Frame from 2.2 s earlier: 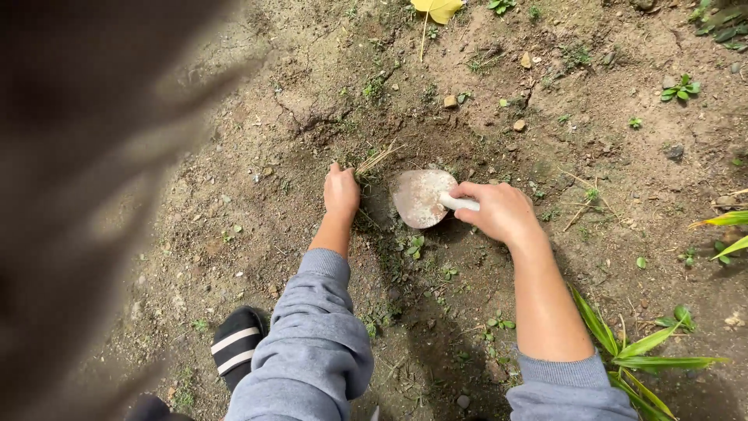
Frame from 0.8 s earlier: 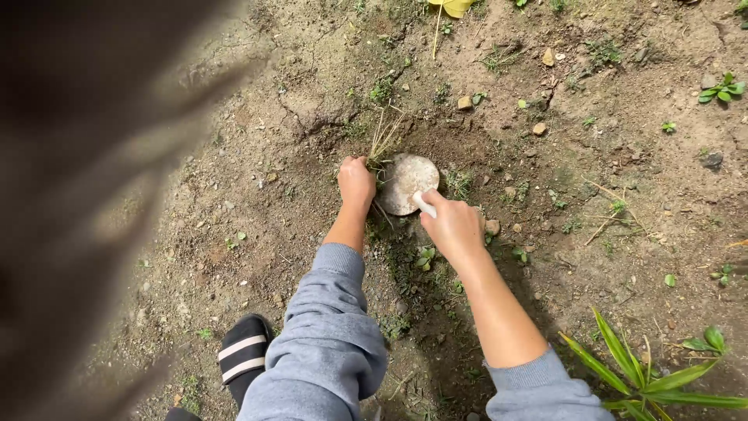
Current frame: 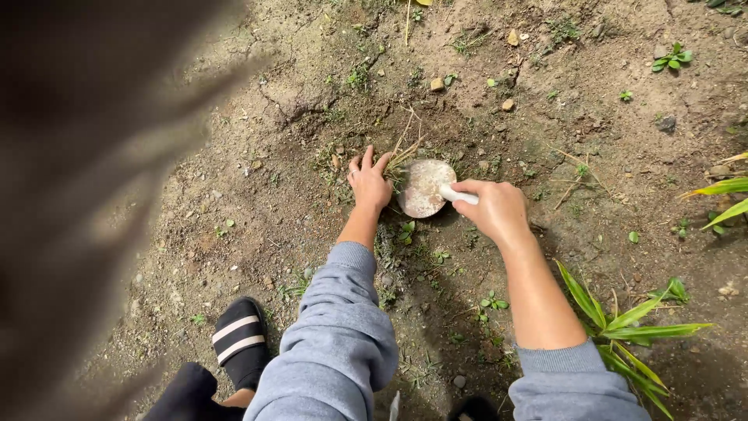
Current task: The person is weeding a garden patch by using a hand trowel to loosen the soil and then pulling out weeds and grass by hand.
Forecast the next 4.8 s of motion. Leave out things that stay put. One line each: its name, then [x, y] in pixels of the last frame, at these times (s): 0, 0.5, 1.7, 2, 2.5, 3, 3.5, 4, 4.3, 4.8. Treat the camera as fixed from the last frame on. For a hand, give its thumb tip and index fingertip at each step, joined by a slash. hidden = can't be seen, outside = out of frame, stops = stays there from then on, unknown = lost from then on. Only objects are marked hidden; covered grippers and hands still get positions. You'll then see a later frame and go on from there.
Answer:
metal hand trowel with white handle: [431, 189] [418, 203] [482, 96] [461, 65] [447, 69] [458, 60] [460, 59] [512, 65] [548, 61] [567, 56]
bunch of weeds and dry grass: [395, 167] [398, 167] [420, 27] [403, 57] [416, 63] [406, 51] [462, 51] [472, 80] [416, 64] [457, 43]
left hand: [389, 183]/[389, 157] [377, 175]/[386, 175] [402, 40]/[406, 44] [389, 67]/[395, 67] [401, 76]/[407, 64] [399, 67]/[397, 56] [447, 65]/[457, 46] [448, 85]/[457, 74] [408, 72]/[410, 54] [448, 55]/[451, 39]
right hand: [455, 207]/[451, 193] [424, 226]/[427, 211] [471, 116]/[481, 103] [443, 78]/[451, 73] [430, 90]/[439, 81] [447, 89]/[455, 79] [443, 90]/[449, 76] [509, 95]/[522, 86] [539, 89]/[552, 80] [560, 88]/[568, 75]

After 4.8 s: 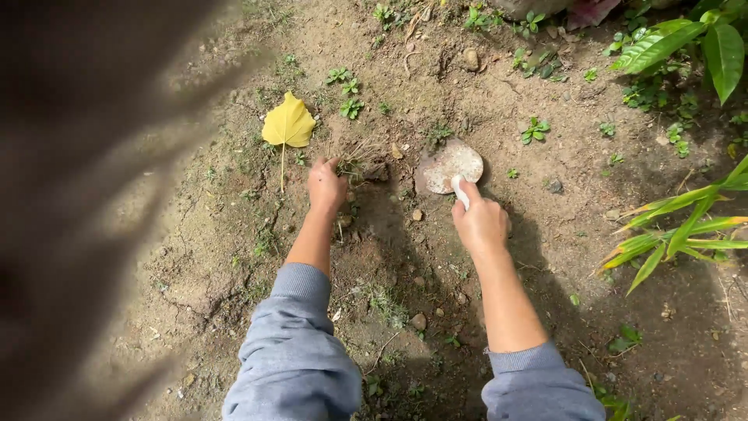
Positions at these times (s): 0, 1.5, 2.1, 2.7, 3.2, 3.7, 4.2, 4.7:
metal hand trowel with white handle: [451, 172] [217, 214] [322, 132] [266, 140] [288, 159] [327, 148] [349, 154] [372, 129]
bunch of weeds and dry grass: [348, 167] [183, 195] [202, 204] [213, 188] [243, 171] [303, 151] [274, 141] [293, 145]
large yellow leaf with stem: [288, 123] [288, 123] [288, 123] [176, 144] [188, 140] stops
left hand: [345, 180]/[341, 165] [190, 202]/[183, 205] [206, 206]/[193, 206] [215, 201]/[198, 189] [247, 192]/[238, 174] [307, 171]/[297, 157] [273, 159]/[265, 145] [296, 165]/[285, 151]
right hand: [458, 204]/[459, 186] [239, 241]/[244, 215] [328, 166]/[333, 143] [297, 167]/[291, 144] [315, 195]/[314, 168] [354, 179]/[344, 160] [377, 184]/[369, 165] [399, 147]/[388, 132]

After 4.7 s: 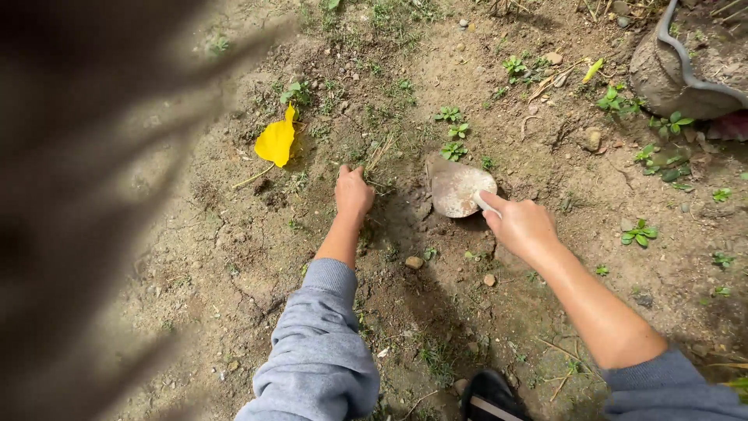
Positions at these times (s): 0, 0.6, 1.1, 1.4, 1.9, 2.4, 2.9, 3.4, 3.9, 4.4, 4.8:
metal hand trowel with white handle: [464, 192] [456, 169] [451, 164] [475, 153] [462, 149] [447, 179] [417, 176] [444, 174] [462, 181] [464, 175] [471, 163]
bunch of weeds and dry grass: [373, 172] [352, 168] [359, 162] [337, 168] [350, 164] [331, 169] [315, 166] [321, 170] [362, 172] [376, 162] [377, 154]
left hand: [369, 192]/[363, 175] [341, 186]/[342, 166] [347, 183]/[349, 162] [326, 192]/[329, 170] [342, 186]/[344, 164] [319, 194]/[322, 171] [302, 188]/[307, 169] [308, 192]/[309, 174] [349, 193]/[353, 180] [360, 182]/[367, 168] [363, 176]/[368, 158]
right hand: [487, 219]/[478, 199] [460, 195]/[459, 184] [458, 192]/[457, 179] [478, 174]/[477, 162] [468, 174]/[466, 160] [466, 198]/[460, 185] [429, 203]/[426, 189] [455, 196]/[454, 183] [466, 207]/[466, 192] [475, 203]/[473, 187] [479, 191]/[477, 177]

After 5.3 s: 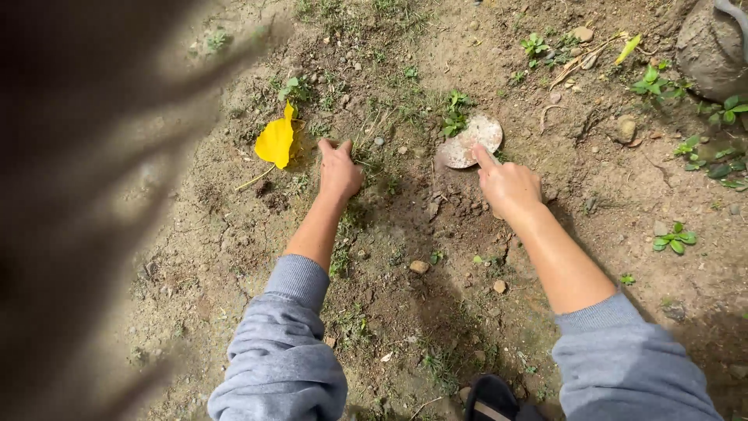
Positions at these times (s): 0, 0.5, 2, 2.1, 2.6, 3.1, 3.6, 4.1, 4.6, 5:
metal hand trowel with white handle: [471, 144] [475, 136] [360, 137] [360, 134] [324, 118] [315, 128] [335, 136] [332, 136] [351, 124] [340, 112]
bunch of weeds and dry grass: [365, 152] [460, 116] [236, 122] [250, 112] [321, 97] [315, 104] [267, 135] [326, 107] [338, 107] [296, 96]
left hand: [356, 176]/[350, 148] [455, 127]/[452, 90] [223, 129]/[228, 120] [246, 124]/[244, 114] [308, 105]/[316, 82] [303, 106]/[306, 110] [249, 120]/[252, 125] [320, 117]/[320, 104] [330, 109]/[330, 113] [291, 106]/[282, 95]
right hand: [482, 173]/[479, 153] [481, 151]/[473, 140] [375, 163]/[369, 145] [377, 167]/[373, 147] [339, 152]/[340, 138] [330, 169]/[337, 156] [354, 169]/[351, 153] [346, 160]/[345, 149] [369, 156]/[367, 145] [358, 144]/[359, 133]

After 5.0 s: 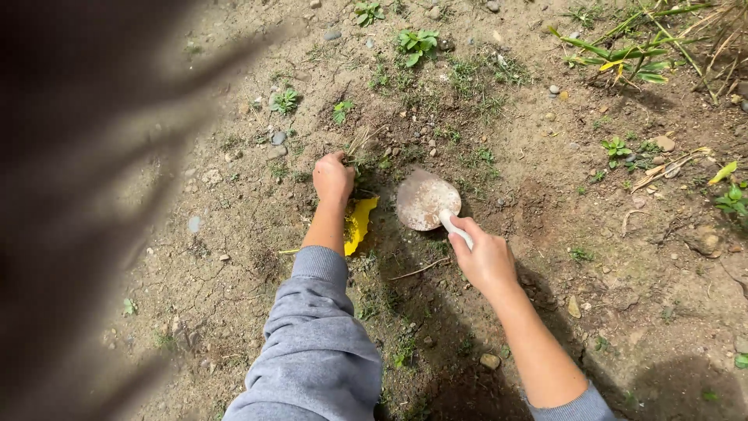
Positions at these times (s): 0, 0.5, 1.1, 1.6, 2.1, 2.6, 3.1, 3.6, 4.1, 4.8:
metal hand trowel with white handle: [431, 205] [448, 129] [445, 123] [408, 104] [404, 95] [410, 90] [416, 100] [500, 112] [509, 110] [500, 85]
bunch of weeds and dry grass: [358, 163] [366, 157] [378, 161] [371, 165] [371, 164] [375, 159] [380, 158] [373, 161] [370, 164] [377, 161]
left hand: [352, 172]/[343, 159] [361, 165]/[355, 154] [368, 169]/[365, 154] [362, 176]/[356, 159] [371, 172]/[362, 160] [369, 175]/[362, 162] [364, 169]/[365, 162] [364, 172]/[358, 160] [351, 167]/[354, 168] [357, 160]/[357, 160]
right hand: [451, 242]/[448, 227] [457, 155]/[455, 142] [449, 157]/[449, 146] [436, 111]/[434, 107] [423, 109]/[423, 102] [433, 104]/[433, 97] [439, 111]/[440, 105] [525, 133]/[523, 124] [543, 124]/[542, 120] [521, 97]/[520, 92]

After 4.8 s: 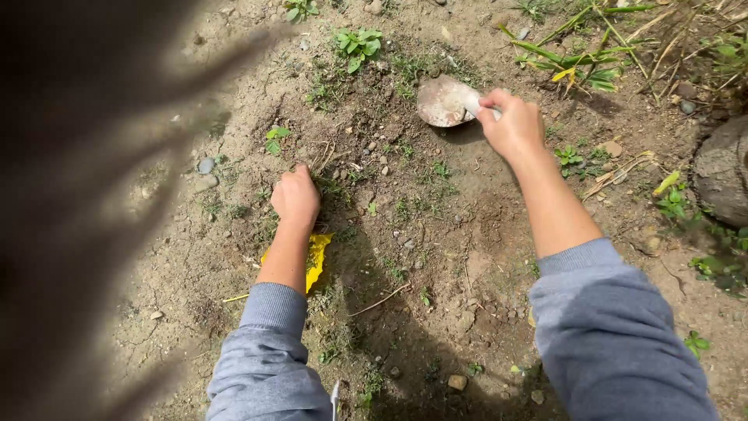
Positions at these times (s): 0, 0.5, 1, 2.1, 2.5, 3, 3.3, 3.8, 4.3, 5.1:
metal hand trowel with white handle: [451, 102] [458, 159] [450, 159] [465, 168] [465, 162] [474, 116] [475, 131] [470, 116] [524, 121] [520, 105]
bunch of weeds and dry grass: [326, 180] [329, 176] [330, 179] [328, 179] [328, 178] [326, 181] [323, 181] [325, 181] [337, 182] [482, 99]
left hand: [304, 181]/[304, 180] [311, 172]/[314, 181] [311, 181]/[316, 178] [307, 184]/[312, 180] [306, 186]/[310, 177] [307, 190]/[311, 177] [305, 193]/[308, 180] [306, 192]/[308, 182] [317, 180]/[316, 184] [468, 96]/[477, 77]
right hand: [473, 116]/[472, 108] [506, 180]/[500, 170] [477, 186]/[476, 177] [485, 200]/[483, 190] [480, 191]/[479, 181] [479, 140]/[481, 130] [496, 155]/[496, 147] [482, 136]/[483, 128] [538, 128]/[533, 128] [540, 102]/[535, 109]

